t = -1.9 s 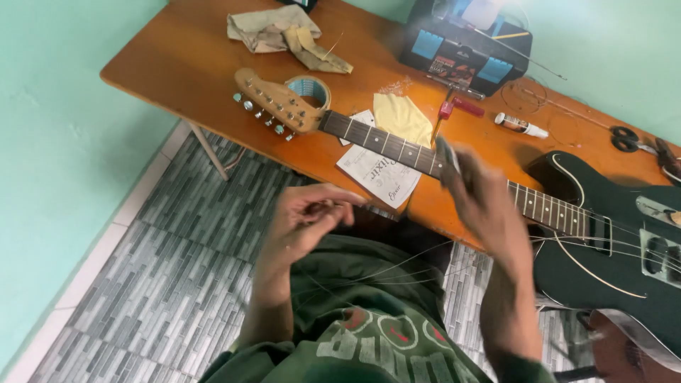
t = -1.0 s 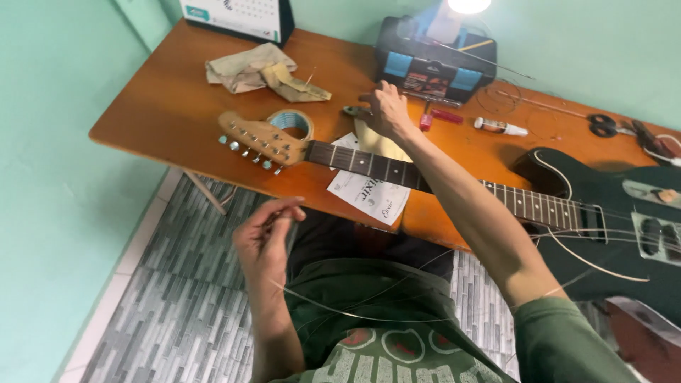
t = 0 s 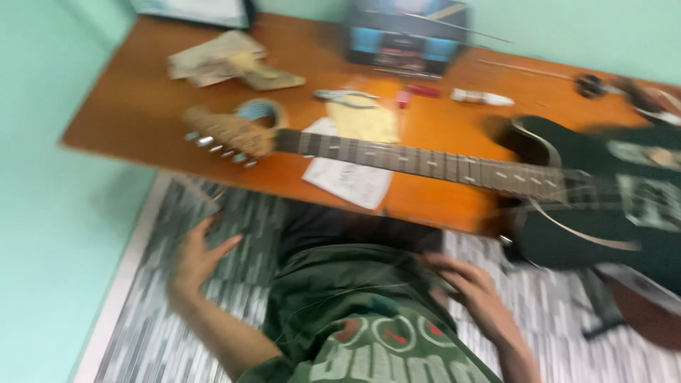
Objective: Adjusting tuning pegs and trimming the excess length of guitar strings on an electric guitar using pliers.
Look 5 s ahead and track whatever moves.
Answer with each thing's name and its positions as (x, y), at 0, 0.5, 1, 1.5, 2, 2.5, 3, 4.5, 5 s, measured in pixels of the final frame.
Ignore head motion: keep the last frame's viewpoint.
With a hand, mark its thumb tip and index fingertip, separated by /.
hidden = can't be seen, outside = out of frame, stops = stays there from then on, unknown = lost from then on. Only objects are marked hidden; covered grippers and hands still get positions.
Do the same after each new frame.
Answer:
thin steel guitar string: (394, 287) (496, 311) hidden hidden hidden hidden hidden hidden hidden
thin steel guitar string: hidden hidden hidden (511, 215) (369, 273) (387, 261) stops
left hand: (239, 238)/(220, 217) (237, 235)/(211, 207) (424, 253)/(424, 207) (534, 275)/(571, 247) (268, 283)/(278, 287) (227, 231)/(232, 209) (198, 139)/(199, 141) (199, 140)/(194, 137) (186, 142)/(188, 158)
right hand: (442, 272)/(427, 262) (532, 281)/(529, 272) (446, 344)/(439, 335) (338, 345)/(333, 269) (445, 264)/(415, 237) (350, 176)/(330, 141) (382, 174)/(350, 143) (378, 170)/(351, 142) (379, 169)/(349, 140)

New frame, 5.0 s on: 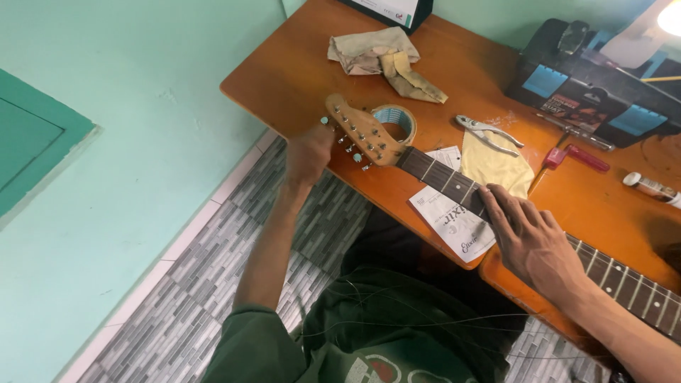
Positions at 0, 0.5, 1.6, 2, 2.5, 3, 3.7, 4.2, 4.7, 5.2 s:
left hand: (325, 129)/(320, 144) (337, 131)/(333, 130) (335, 128)/(336, 147) (337, 131)/(339, 136) (337, 130)/(341, 142) (339, 130)/(340, 145) (338, 129)/(343, 140) (332, 133)/(331, 125) (327, 131)/(331, 147) (360, 129)/(362, 127)
right hand: (503, 231)/(487, 191) (505, 230)/(488, 191) (482, 238)/(494, 185) (518, 214)/(523, 204) (524, 218)/(529, 207) (518, 216)/(534, 203) (522, 220)/(532, 202) (497, 229)/(531, 222) (503, 224)/(528, 221) (505, 219)/(529, 219)

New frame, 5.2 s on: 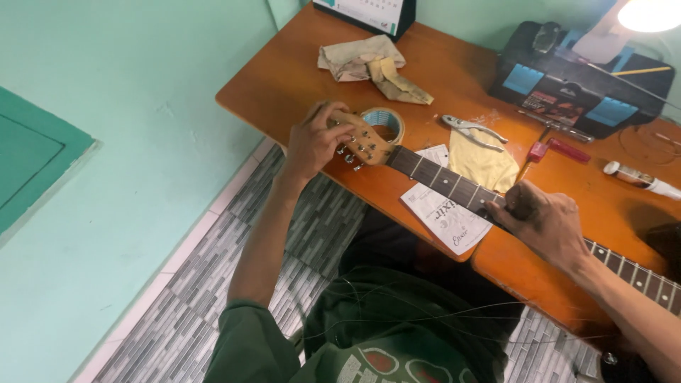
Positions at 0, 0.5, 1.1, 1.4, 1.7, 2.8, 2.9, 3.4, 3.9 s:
left hand: (349, 130)/(350, 129) (354, 129)/(360, 121) (320, 157)/(335, 156) (322, 131)/(325, 143) (328, 135)/(326, 133) (323, 133)/(318, 157) (325, 130)/(329, 137) (317, 130)/(311, 158) (327, 139)/(323, 133)
right hand: (491, 210)/(513, 210) (493, 207)/(514, 210) (495, 205)/(514, 210) (495, 205)/(511, 209) (494, 205)/(509, 211) (483, 220)/(505, 216) (482, 222)/(487, 209) (479, 229)/(506, 204) (479, 228)/(508, 203)

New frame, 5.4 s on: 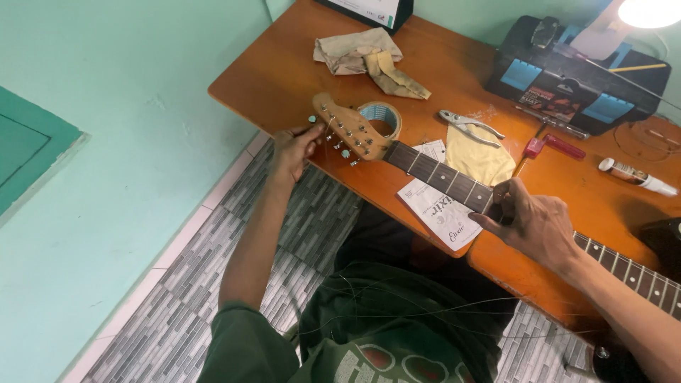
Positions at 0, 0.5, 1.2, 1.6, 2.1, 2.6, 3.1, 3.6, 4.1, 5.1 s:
left hand: (323, 128)/(324, 129) (320, 125)/(323, 137) (326, 126)/(326, 132) (327, 136)/(323, 127) (327, 134)/(327, 127) (333, 125)/(336, 120) (397, 164)/(403, 148) (409, 152)/(429, 149) (441, 171)/(456, 163) (378, 240)/(391, 252)
right hand: (476, 222)/(504, 198) (477, 221)/(507, 199) (477, 221)/(504, 198) (478, 222)/(509, 199) (479, 223)/(511, 201) (497, 221)/(515, 236) (567, 234)/(569, 260) (639, 246)/(614, 264) (672, 293)/(661, 315) (555, 227)/(554, 215)

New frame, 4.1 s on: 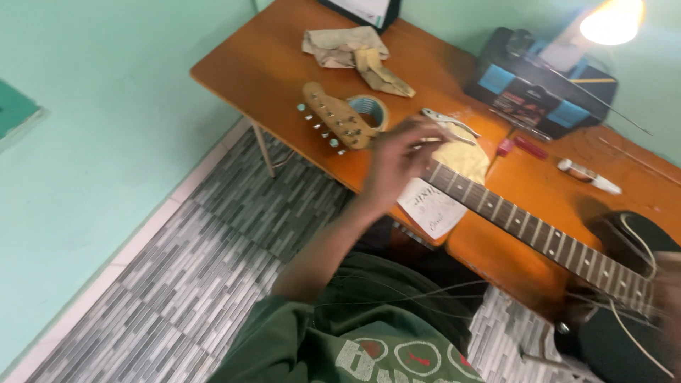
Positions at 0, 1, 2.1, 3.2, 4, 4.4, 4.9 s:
silver metal pliers: (450, 122) (450, 122) (479, 96) (454, 256) (462, 245) (472, 280) (458, 303)
yellow cloth: (465, 157) (465, 157) (455, 140) stops
thin steel guitar string: (436, 290) (436, 292) (437, 290) (432, 291) (434, 292) (424, 293) (422, 292)
left hand: (432, 155)/(447, 146) (375, 215)/(386, 227) (385, 200)/(376, 222) (432, 276)/(418, 296) (430, 246)/(432, 264) (427, 245)/(420, 260) (423, 271)/(400, 282)
right hand: (618, 272)/(609, 292) (528, 210)/(527, 200) (480, 121)/(480, 112) (428, 261)/(425, 254) (452, 244)/(446, 228) (473, 309)/(451, 297) (476, 327)/(448, 328)

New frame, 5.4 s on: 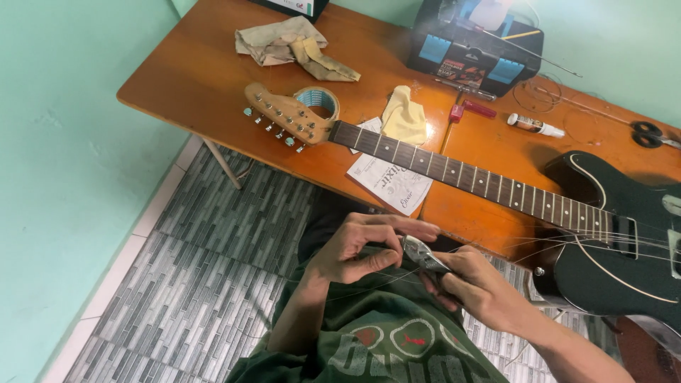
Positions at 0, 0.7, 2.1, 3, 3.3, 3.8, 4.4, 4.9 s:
silver metal pliers: (429, 261) (419, 267) (420, 257) (419, 237) stops
left hand: (402, 257)/(397, 265) (399, 262)/(389, 266) (405, 254)/(402, 245) (410, 238)/(402, 226) (413, 240)/(404, 226) (414, 236)/(405, 225) (407, 240)/(405, 233) (404, 240)/(400, 235)
right hand: (441, 280)/(435, 299) (426, 284)/(430, 294) (424, 269)/(419, 275) (424, 250)/(420, 241) (422, 249)/(424, 260) (421, 246)/(429, 260) (425, 249)/(431, 265) (426, 250)/(431, 269)

